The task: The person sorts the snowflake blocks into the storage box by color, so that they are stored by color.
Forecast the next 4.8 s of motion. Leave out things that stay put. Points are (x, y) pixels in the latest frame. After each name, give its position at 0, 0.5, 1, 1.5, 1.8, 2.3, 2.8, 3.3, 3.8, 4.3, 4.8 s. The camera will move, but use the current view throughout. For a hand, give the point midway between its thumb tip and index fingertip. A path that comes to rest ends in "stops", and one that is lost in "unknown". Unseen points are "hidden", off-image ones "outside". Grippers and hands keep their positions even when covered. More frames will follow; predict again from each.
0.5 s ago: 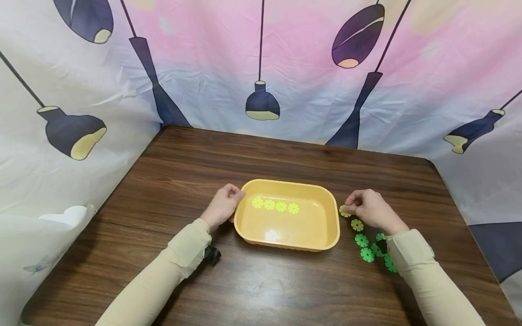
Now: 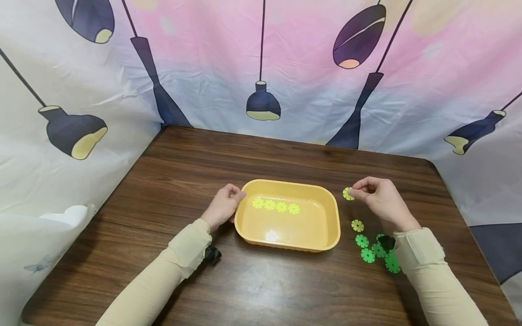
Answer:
yellow snowflake block: (348, 194) (334, 191) (315, 201) (307, 210) stops
right hand: (345, 192) (331, 189) (309, 203) (300, 209) (301, 210) (303, 208) (303, 209) (303, 209) (301, 212) (302, 209) (346, 196)

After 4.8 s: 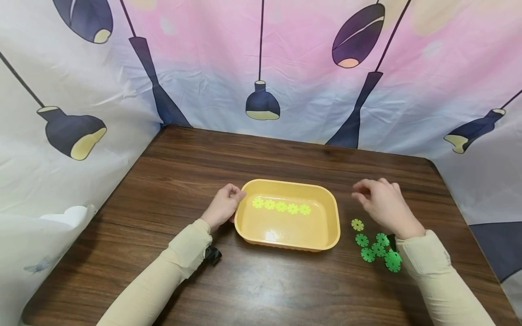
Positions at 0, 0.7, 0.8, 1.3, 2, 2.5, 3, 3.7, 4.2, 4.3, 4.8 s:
yellow snowflake block: (357, 225) (357, 225) (357, 224) (358, 222) (357, 221) (358, 222) (359, 222) (352, 205) (334, 197) (328, 198) (320, 207)
right hand: (346, 195) (353, 226) (353, 226) (351, 224) (351, 223) (352, 223) (353, 223) (349, 205) (331, 198) (325, 201) (313, 209)

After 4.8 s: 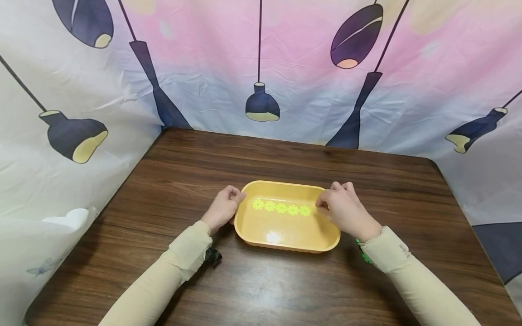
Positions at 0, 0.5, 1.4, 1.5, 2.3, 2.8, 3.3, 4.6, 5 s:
green snowflake block: (360, 243) (360, 243) (360, 243) (360, 243) (363, 240) (362, 237) (360, 236) (356, 224) (339, 203)
right hand: (313, 210) (312, 214) (319, 204) (327, 201) (360, 242) (356, 239) (354, 238) (353, 225) (333, 202)

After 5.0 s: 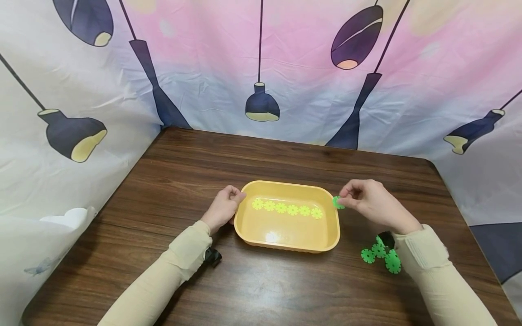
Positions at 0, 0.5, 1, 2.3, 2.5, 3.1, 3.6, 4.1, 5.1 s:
green snowflake block: (338, 203) (291, 194) (263, 204) (252, 219) stops
right hand: (332, 202) (283, 194) (255, 204) (245, 218) (244, 218) (286, 200) (364, 218) (372, 247) (371, 238)

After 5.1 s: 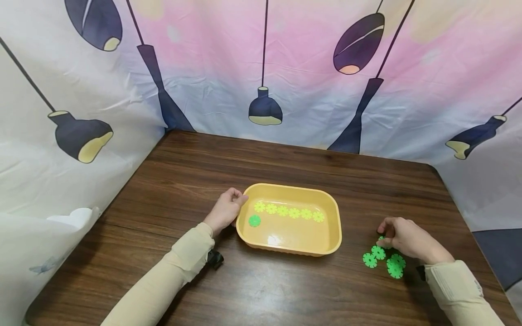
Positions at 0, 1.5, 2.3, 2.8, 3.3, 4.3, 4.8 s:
green snowflake block: (383, 241) (385, 239) (379, 233) (366, 211) (341, 204) (291, 213) (286, 210)
right hand: (373, 241) (379, 242) (375, 231) (364, 211) (339, 203) (288, 213) (283, 209)

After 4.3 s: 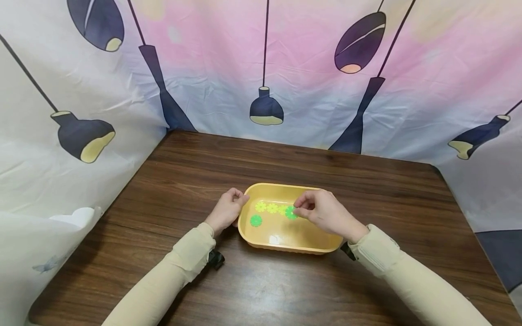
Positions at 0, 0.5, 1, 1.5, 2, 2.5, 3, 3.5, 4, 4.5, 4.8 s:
green snowflake block: (292, 213) (287, 210) (273, 212) (270, 221) stops
right hand: (288, 213) (284, 209) (268, 210) (264, 219) (263, 219) (265, 214) (284, 201) (349, 204) (367, 239) (368, 256) (369, 256)

